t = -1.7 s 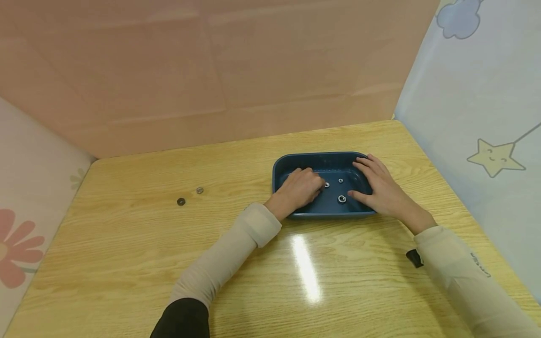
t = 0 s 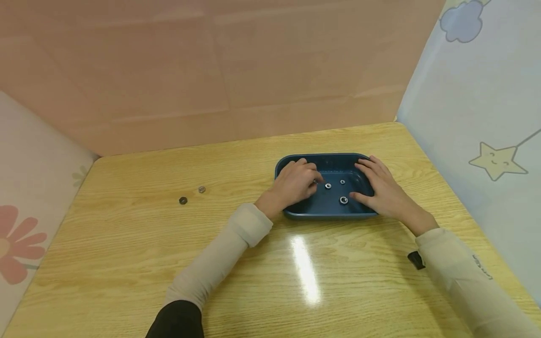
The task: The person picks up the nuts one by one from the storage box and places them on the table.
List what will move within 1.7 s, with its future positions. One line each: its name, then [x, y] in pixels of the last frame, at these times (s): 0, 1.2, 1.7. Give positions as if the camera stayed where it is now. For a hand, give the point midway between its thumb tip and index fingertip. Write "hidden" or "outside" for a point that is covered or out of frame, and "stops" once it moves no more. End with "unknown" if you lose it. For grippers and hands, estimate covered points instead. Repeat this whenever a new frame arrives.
small metal nut: [315, 182] [293, 169] hidden
left hand: [324, 184] [300, 171] unknown

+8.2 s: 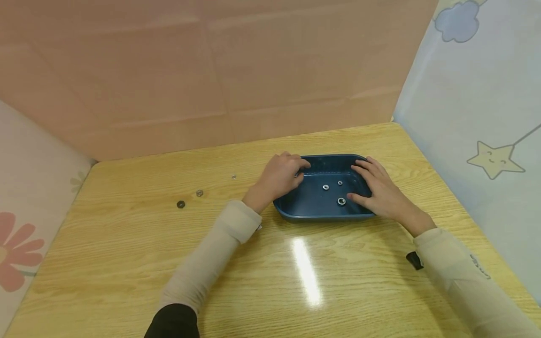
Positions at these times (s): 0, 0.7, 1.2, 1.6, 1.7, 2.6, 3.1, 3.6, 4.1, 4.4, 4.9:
medium metal nut: [325, 187] [325, 187] [325, 187] [325, 187] [325, 187] [326, 188] [326, 188] [326, 188] [325, 187] [318, 182] [302, 172]
left hand: [311, 171] [324, 178] [330, 181] [333, 184] [333, 185] [332, 191] [331, 191] [332, 190] [331, 187] [324, 182] [310, 172]

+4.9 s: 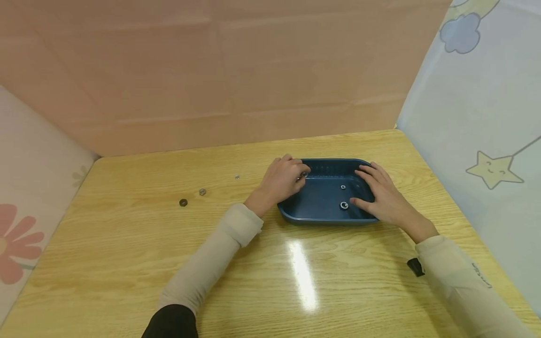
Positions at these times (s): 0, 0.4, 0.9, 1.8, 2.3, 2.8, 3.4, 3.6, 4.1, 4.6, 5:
medium metal nut: [304, 175] [291, 167] [279, 164] [247, 162] [233, 165] [227, 166] [219, 168] [217, 169] hidden hidden hidden
left hand: [312, 175] [298, 168] [284, 164] [251, 164] [238, 166] [232, 166] [224, 169] [221, 170] stops

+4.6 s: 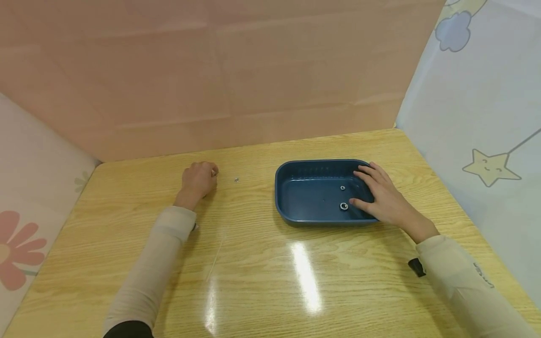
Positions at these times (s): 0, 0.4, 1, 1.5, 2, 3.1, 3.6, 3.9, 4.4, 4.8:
left hand: [217, 173] [218, 171] [234, 165] [252, 164] [271, 164] [314, 179] [328, 186] [337, 190] [344, 194] [348, 197]

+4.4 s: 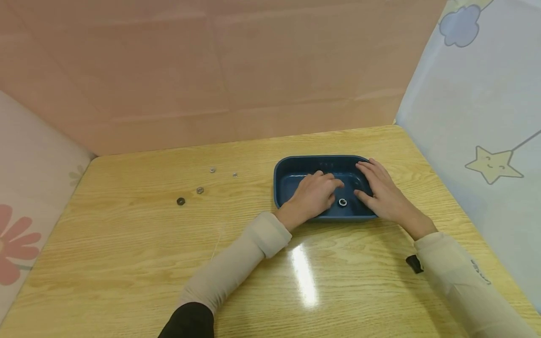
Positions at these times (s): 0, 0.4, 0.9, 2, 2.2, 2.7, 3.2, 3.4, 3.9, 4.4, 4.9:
large metal nut: [342, 202] [342, 202] [342, 202] [342, 202] [341, 202] [339, 202] [335, 197] [330, 194] [321, 189] [308, 184] [287, 177]
left hand: [345, 192] [349, 195] [354, 201] [351, 206] [350, 206] [348, 205] [344, 200] [339, 197] [329, 190] [315, 186] [294, 180]

